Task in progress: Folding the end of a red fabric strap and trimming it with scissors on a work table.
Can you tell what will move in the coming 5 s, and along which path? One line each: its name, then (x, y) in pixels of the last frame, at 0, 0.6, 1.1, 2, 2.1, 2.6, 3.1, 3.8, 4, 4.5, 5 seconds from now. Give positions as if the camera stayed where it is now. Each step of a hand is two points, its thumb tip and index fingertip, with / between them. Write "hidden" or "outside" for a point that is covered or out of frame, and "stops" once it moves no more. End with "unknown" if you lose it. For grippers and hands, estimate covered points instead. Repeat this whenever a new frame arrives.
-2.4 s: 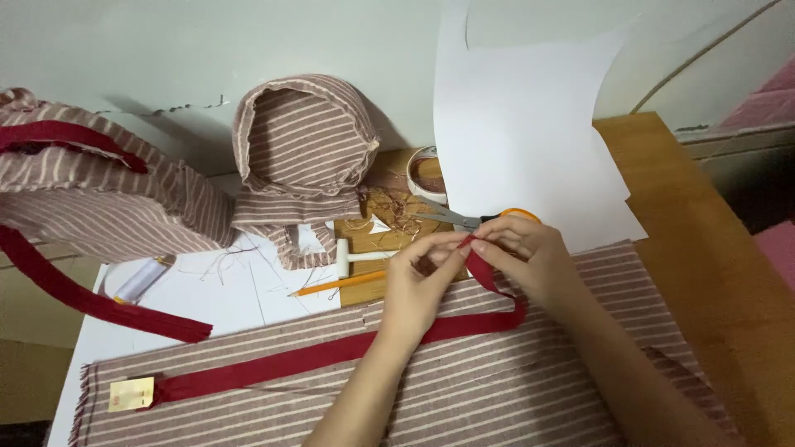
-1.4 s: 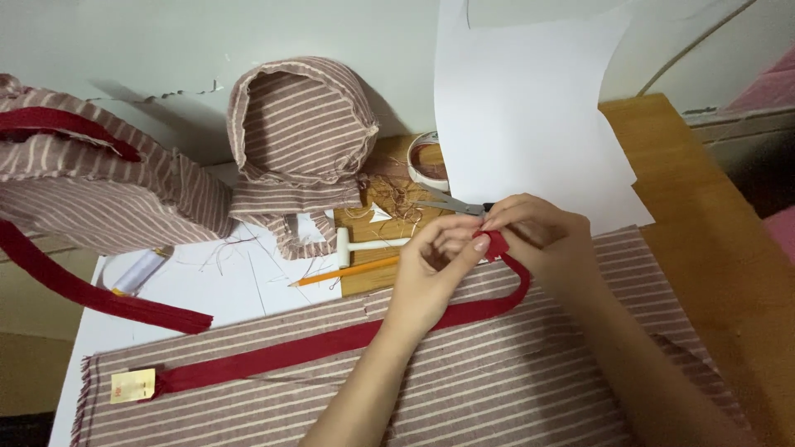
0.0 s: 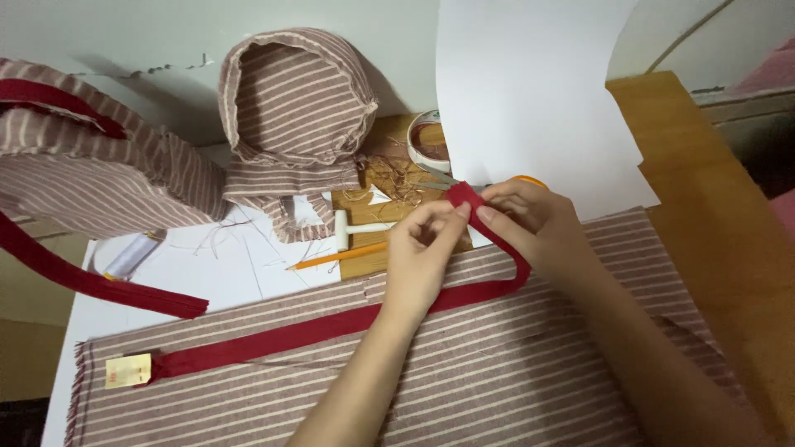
left hand: (476, 211)/(471, 211) (478, 216)/(480, 217) (470, 211)/(475, 213) (474, 213)/(474, 217) (476, 214)/(478, 216) (474, 213)/(477, 213) (476, 220)/(474, 204) (479, 217)/(469, 191) (479, 216)/(464, 190) (474, 212)/(455, 198) (479, 215)/(457, 197)
right hand: (480, 213)/(475, 200) (488, 204)/(482, 206) (490, 202)/(480, 204) (491, 211)/(485, 215) (491, 210)/(485, 215) (489, 211)/(482, 212) (492, 204)/(488, 198) (496, 213)/(493, 206) (488, 215)/(489, 204) (490, 209)/(485, 196) (488, 205)/(482, 207)

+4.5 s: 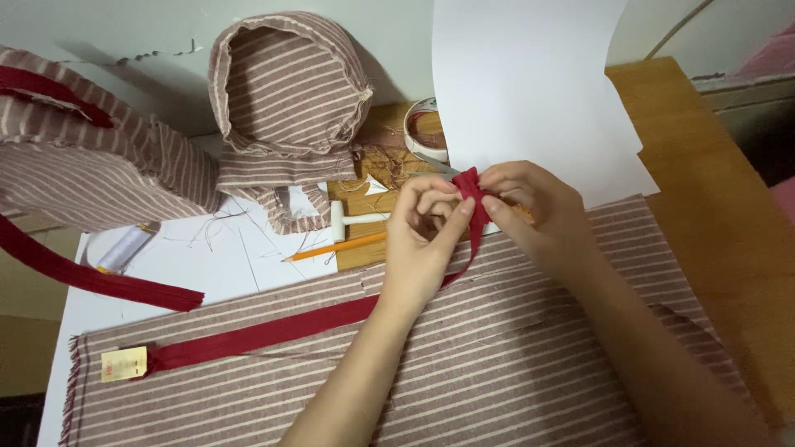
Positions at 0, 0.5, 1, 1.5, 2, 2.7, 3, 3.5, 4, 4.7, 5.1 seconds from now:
right hand: (489, 200)/(484, 186) (487, 196)/(480, 198) (492, 196)/(481, 202) (483, 199)/(475, 199) (483, 200)/(477, 197) (490, 200)/(483, 202) (485, 208)/(480, 206) (480, 203)/(481, 209) (487, 207)/(483, 210) (487, 205)/(485, 211) (494, 203)/(483, 205)

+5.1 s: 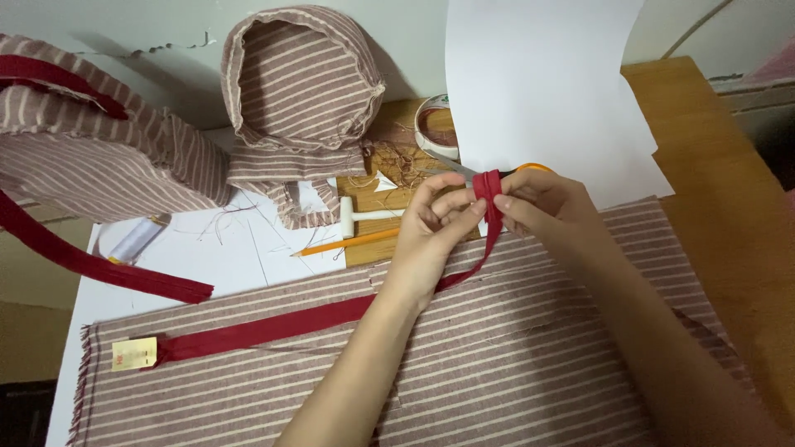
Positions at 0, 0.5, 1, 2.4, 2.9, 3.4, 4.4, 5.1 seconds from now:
left hand: (491, 206)/(469, 175) (490, 208)/(469, 173) (489, 208)/(459, 164) (476, 193)/(473, 190) (465, 190)/(471, 193) (460, 190)/(468, 190) (463, 189)/(463, 179) (476, 199)/(475, 188)
right hand: (504, 200)/(493, 202) (497, 203)/(491, 200) (494, 204)/(505, 189) (497, 195)/(487, 181) (500, 196)/(477, 183) (490, 203)/(485, 179) (484, 204)/(481, 189) (488, 204)/(485, 192)

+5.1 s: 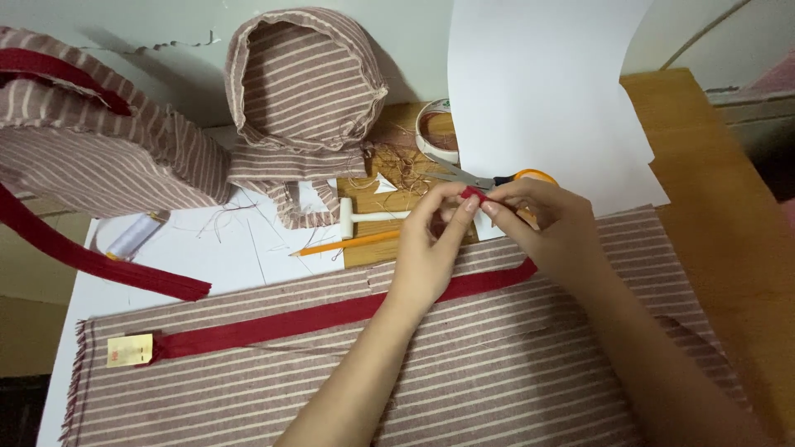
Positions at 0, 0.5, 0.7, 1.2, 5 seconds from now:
red zipper strap with yellow tag: (363, 307) (367, 305) (371, 306) (390, 317) (372, 390)
left hand: (477, 204)/(477, 193) (471, 199)/(476, 188) (470, 200)/(475, 189) (470, 201)/(475, 190) outside
right hand: (489, 209)/(486, 197) (487, 208)/(484, 196) (487, 211)/(484, 199) (504, 203)/(486, 192) outside

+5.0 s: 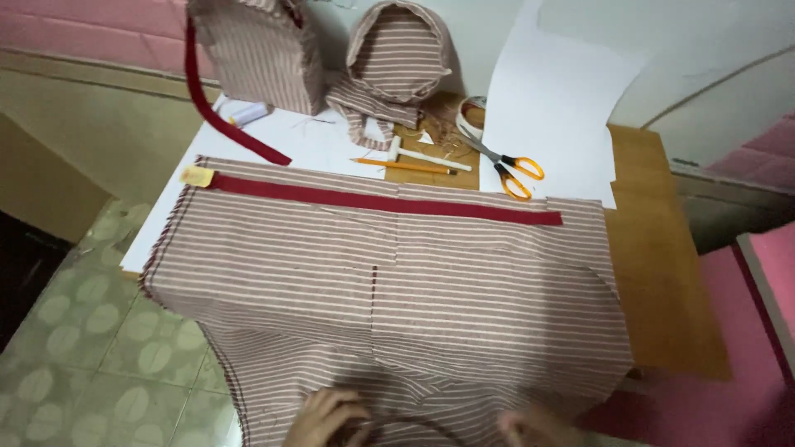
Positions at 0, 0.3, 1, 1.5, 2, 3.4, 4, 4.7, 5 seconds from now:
left hand: (369, 427)/(368, 413) (451, 320)/(463, 307) (459, 278)/(461, 254) (463, 280)/(469, 248) (461, 281)/(466, 262) stops
right hand: (513, 427)/(509, 423) (483, 286)/(486, 280) (485, 277)/(487, 277) (470, 275)/(483, 273) (488, 276)/(489, 276) (748, 340)/outside (559, 278)/(575, 277) (584, 280)/(591, 280) (580, 285)/(594, 282)

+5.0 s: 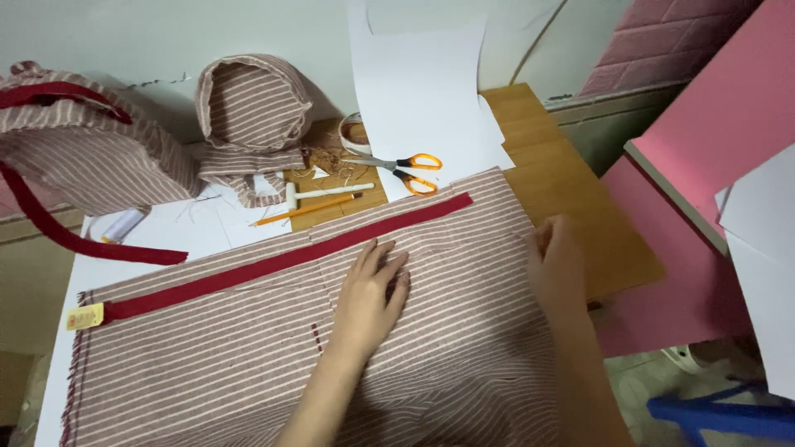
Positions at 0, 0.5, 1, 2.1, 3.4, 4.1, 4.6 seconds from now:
left hand: (408, 279)/(407, 259) (408, 278)/(409, 258) (408, 277)/(409, 257) (405, 277)/(408, 258) (407, 195)/(403, 174) (406, 185)/(410, 177) (397, 184)/(395, 168)
right hand: (526, 242)/(538, 235) (524, 234)/(534, 231) (517, 239)/(518, 236) (522, 237)/(522, 222) (433, 180)/(435, 168) (413, 198)/(412, 180) (417, 188)/(412, 175)

